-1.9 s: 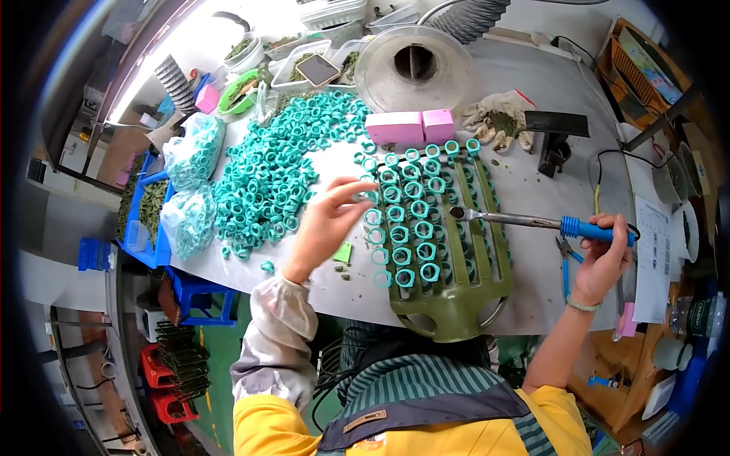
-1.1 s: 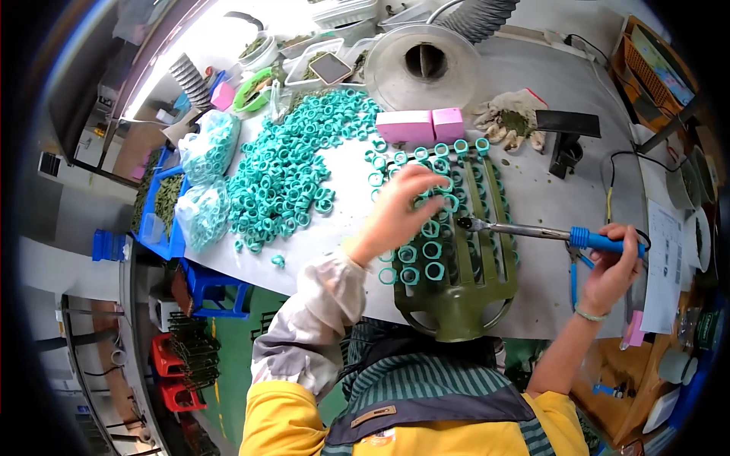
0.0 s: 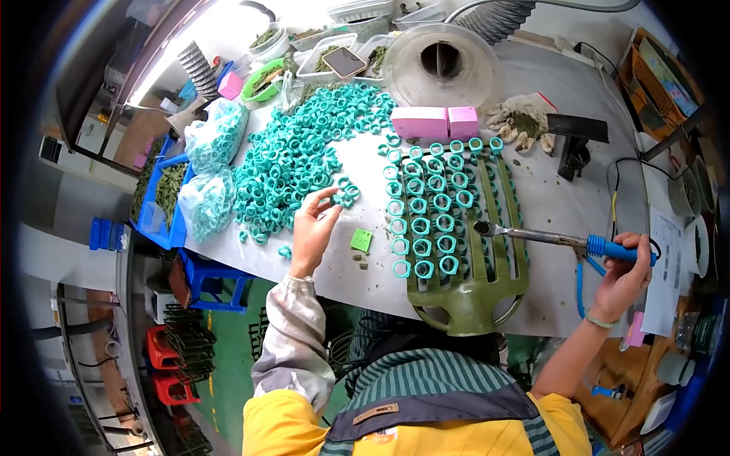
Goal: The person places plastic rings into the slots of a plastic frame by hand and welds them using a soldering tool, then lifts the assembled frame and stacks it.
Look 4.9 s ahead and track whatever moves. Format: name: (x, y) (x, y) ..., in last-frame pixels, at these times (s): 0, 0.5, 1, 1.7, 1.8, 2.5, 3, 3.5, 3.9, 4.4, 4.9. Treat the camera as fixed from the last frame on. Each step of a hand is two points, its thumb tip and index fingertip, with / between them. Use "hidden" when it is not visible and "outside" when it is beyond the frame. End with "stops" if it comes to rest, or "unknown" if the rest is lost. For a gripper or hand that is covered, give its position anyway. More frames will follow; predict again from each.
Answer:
blue-handled soldering iron: (570, 241) (567, 241) (573, 249) (573, 253) (573, 254) (565, 251) (577, 264) (581, 270) (577, 274) (581, 275) (588, 261)
teal plastic ring: (336, 198) (471, 223) stops
teal plastic ring: hidden hidden hidden (352, 208) (351, 211) (473, 242) stops
teal plastic ring: hidden hidden hidden hidden hidden hidden hidden (342, 205) (457, 267) (475, 264) (471, 261)
left hand: (342, 207)/(338, 190) (467, 234)/(480, 216) (455, 214)/(468, 199) (357, 214)/(350, 213) (354, 215)/(349, 210) (476, 252)/(486, 235) (400, 187)/(394, 181) (352, 210)/(340, 199) (460, 280)/(478, 262) (477, 277)/(491, 259) (284, 240)/(272, 242)
right hand: (645, 239)/(629, 245) (634, 239)/(618, 244) (645, 242)/(629, 250) (648, 247)/(631, 256) (648, 249)/(632, 256) (632, 243)/(615, 252) (652, 253)/(634, 262) (656, 261)/(638, 269) (650, 265)/(632, 271) (649, 266)/(634, 273) (664, 259)/(649, 268)

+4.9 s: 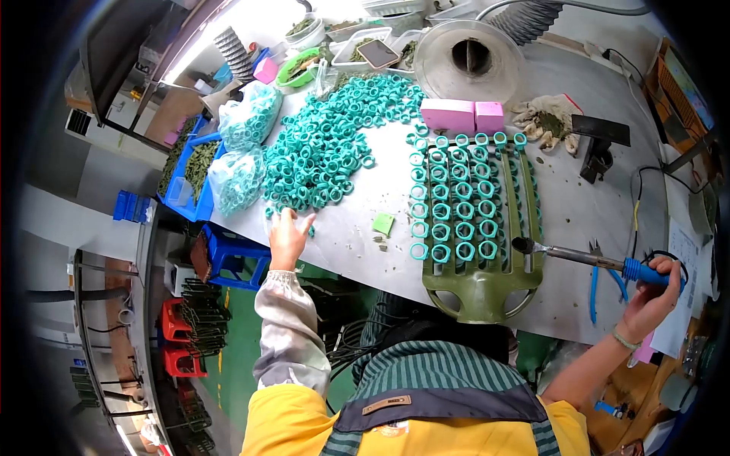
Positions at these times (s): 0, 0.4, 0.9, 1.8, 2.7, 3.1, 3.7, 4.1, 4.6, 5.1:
blue-handled soldering iron: (602, 261) (599, 216) (585, 189) (591, 204) (593, 207) (595, 210) (598, 214) (600, 217) (595, 208) (587, 198)
teal plastic ring: (309, 231) (410, 172) (502, 152) stops
teal plastic ring: hidden hidden hidden hidden (394, 176) (394, 176) (394, 176) (391, 179) (486, 163) (511, 170)
left hand: (309, 217)/(297, 218) (406, 175)/(408, 168) (498, 160)/(508, 148) (357, 150)/(344, 139) (368, 153)/(370, 140) (375, 153)/(381, 148) (377, 166)/(382, 157) (399, 181)/(388, 184) (478, 181)/(490, 162) (508, 178)/(518, 165)
right hand: (678, 266)/(662, 273) (669, 232)/(653, 232) (646, 201)/(630, 201) (657, 216)/(643, 216) (662, 217)/(648, 218) (665, 222)/(651, 223) (666, 226)/(652, 227) (670, 230)/(655, 230) (661, 219)/(645, 219) (645, 208)/(629, 210)

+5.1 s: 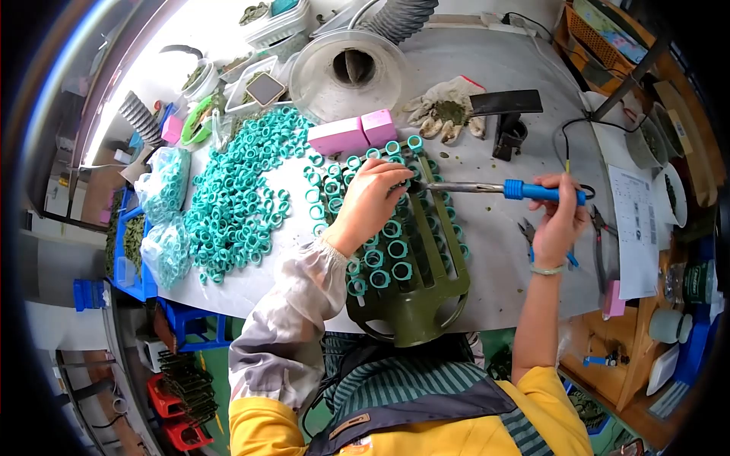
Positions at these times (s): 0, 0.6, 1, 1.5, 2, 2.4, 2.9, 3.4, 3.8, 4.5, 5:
blue-handled soldering iron: (496, 188) (510, 209) (514, 210) (516, 213) (505, 209) (521, 222) (520, 227) (523, 230) (517, 226) (526, 238) (532, 243)
teal plastic ring: hidden (277, 211) (309, 190) (363, 206) (411, 201) stops
teal plastic ring: hidden hidden hidden hidden hidden hidden (282, 235) (327, 224) (417, 222) stops
left hand: (405, 191)/(412, 174) (278, 218)/(276, 213) (304, 201)/(307, 183) (363, 218)/(370, 200) (410, 210)/(416, 192) (307, 190)/(310, 183) (286, 240)/(280, 240) (325, 243)/(326, 218) (415, 233)/(423, 214) (261, 207)/(256, 202) (273, 218)/(269, 204)
right hand: (570, 179)/(550, 186) (594, 196)/(578, 203) (599, 199)/(579, 206) (599, 204)/(580, 209) (580, 198)/(562, 206) (603, 210)/(587, 216) (606, 215)/(588, 222) (610, 218)/(590, 224) (593, 214)/(574, 221) (611, 219)/(594, 231) (618, 227)/(598, 237)

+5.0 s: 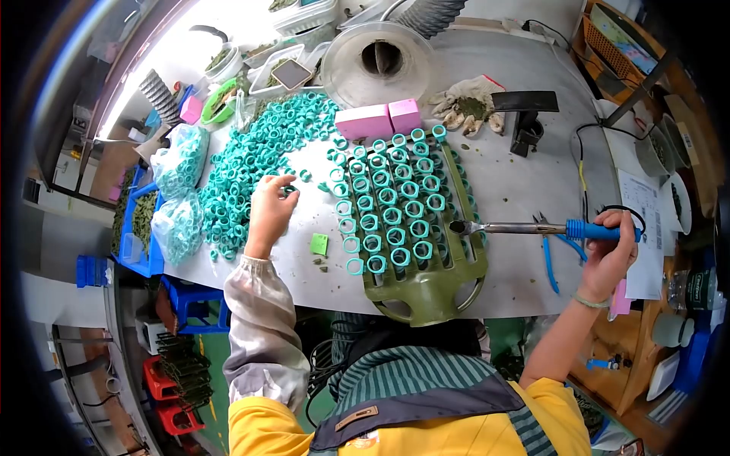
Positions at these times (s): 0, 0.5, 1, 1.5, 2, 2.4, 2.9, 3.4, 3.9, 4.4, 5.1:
blue-handled soldering iron: (549, 228) (543, 229) (553, 237) (557, 242) (555, 247) (547, 246) (567, 249) (582, 224) (543, 168) (541, 171) (551, 186)
teal plastic ring: (289, 189) (444, 225) stops
teal plastic ring: hidden hidden hidden (324, 208) (390, 248) (451, 246) stops
teal plastic ring: hidden hidden hidden hidden hidden hidden hidden (290, 181) (436, 144) stops
left hand: (297, 194)/(294, 179) (440, 234)/(450, 215) (421, 211)/(430, 193) (332, 214)/(326, 202) (397, 253)/(406, 231) (450, 255)/(459, 237) (305, 199)/(308, 191) (290, 189)/(286, 174) (436, 154)/(444, 134) (441, 153)/(448, 139) (299, 173)/(292, 167)
right hand: (628, 215)/(609, 225) (615, 218)/(598, 227) (631, 220)/(614, 232) (635, 227)/(618, 240) (634, 230)/(616, 242) (615, 228)/(599, 238) (644, 231)/(626, 241) (646, 225)/(631, 229) (607, 171)/(590, 176) (605, 173)/(588, 175) (621, 191)/(603, 193)

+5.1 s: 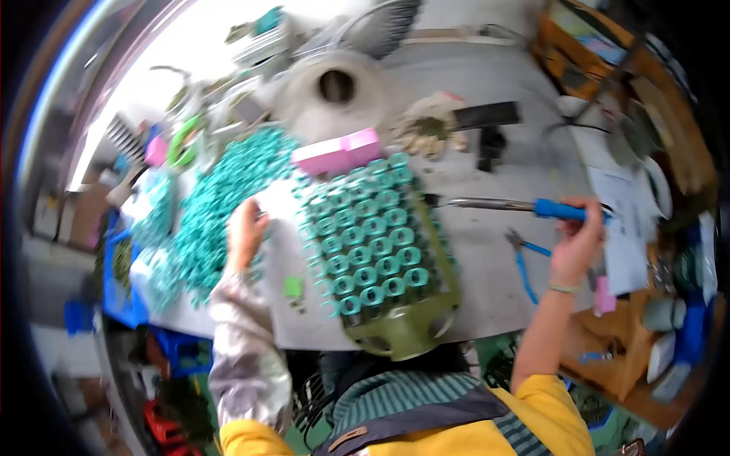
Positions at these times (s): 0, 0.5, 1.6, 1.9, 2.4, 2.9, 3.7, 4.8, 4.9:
blue-handled soldering iron: (519, 205) (517, 209) (522, 216) (522, 220) (512, 219) (531, 233) (535, 236) stops
teal plastic ring: (262, 213) (381, 196) (408, 192) stops
teal plastic ring: hidden hidden (266, 233) (318, 200) (418, 211) stops
teal plastic ring: hidden hidden hidden hidden hidden hidden (265, 224) (370, 227) (393, 227)
left hand: (265, 216)/(257, 210) (383, 209)/(390, 187) (265, 224)/(254, 236) (320, 209)/(320, 194) (422, 221)/(428, 203) (271, 225)/(266, 214) (270, 227)/(269, 210) (376, 242)/(381, 219) (394, 247)/(400, 224)
right hand: (593, 200)/(574, 205) (587, 202)/(570, 207) (597, 207)/(579, 211) (599, 211)/(580, 217) (580, 211)/(562, 218) (609, 223)/(592, 227) (615, 228)/(597, 232) (612, 230)/(593, 238) (611, 230)/(592, 238)

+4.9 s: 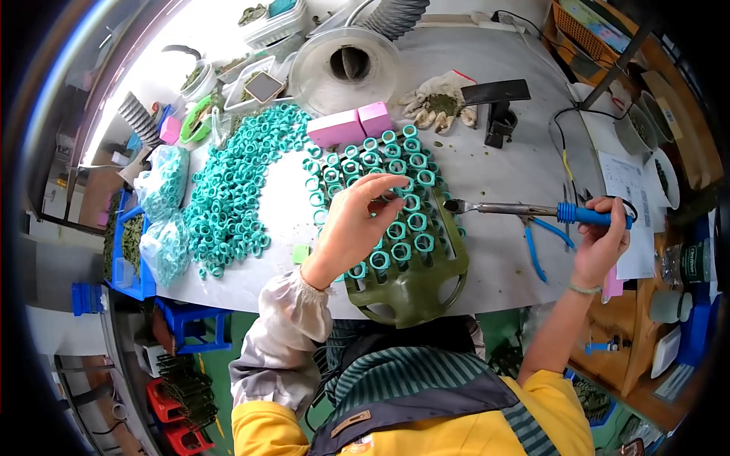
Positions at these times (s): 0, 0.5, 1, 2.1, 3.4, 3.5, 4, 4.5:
blue-handled soldering iron: (542, 210) (531, 203) (548, 217) (544, 222) (557, 232) (558, 232) (563, 234) (558, 239)
teal plastic ring: (401, 192) (435, 198) stops
teal plastic ring: hidden hidden hidden hidden (251, 219) (254, 221) (264, 217) (406, 239)
left hand: (402, 207)/(408, 185) (437, 205)/(444, 187) (364, 178)/(367, 167) (440, 228)/(449, 207) (253, 220)/(254, 212) (257, 224)/(257, 212) (262, 222)/(266, 206) (405, 251)/(417, 229)
right hand: (618, 202)/(599, 209) (599, 196)/(583, 201) (626, 206)/(609, 215) (616, 210)/(600, 218) (634, 219)/(619, 230) (635, 219)/(620, 230) (638, 223)/(625, 231) (638, 222)/(619, 234)

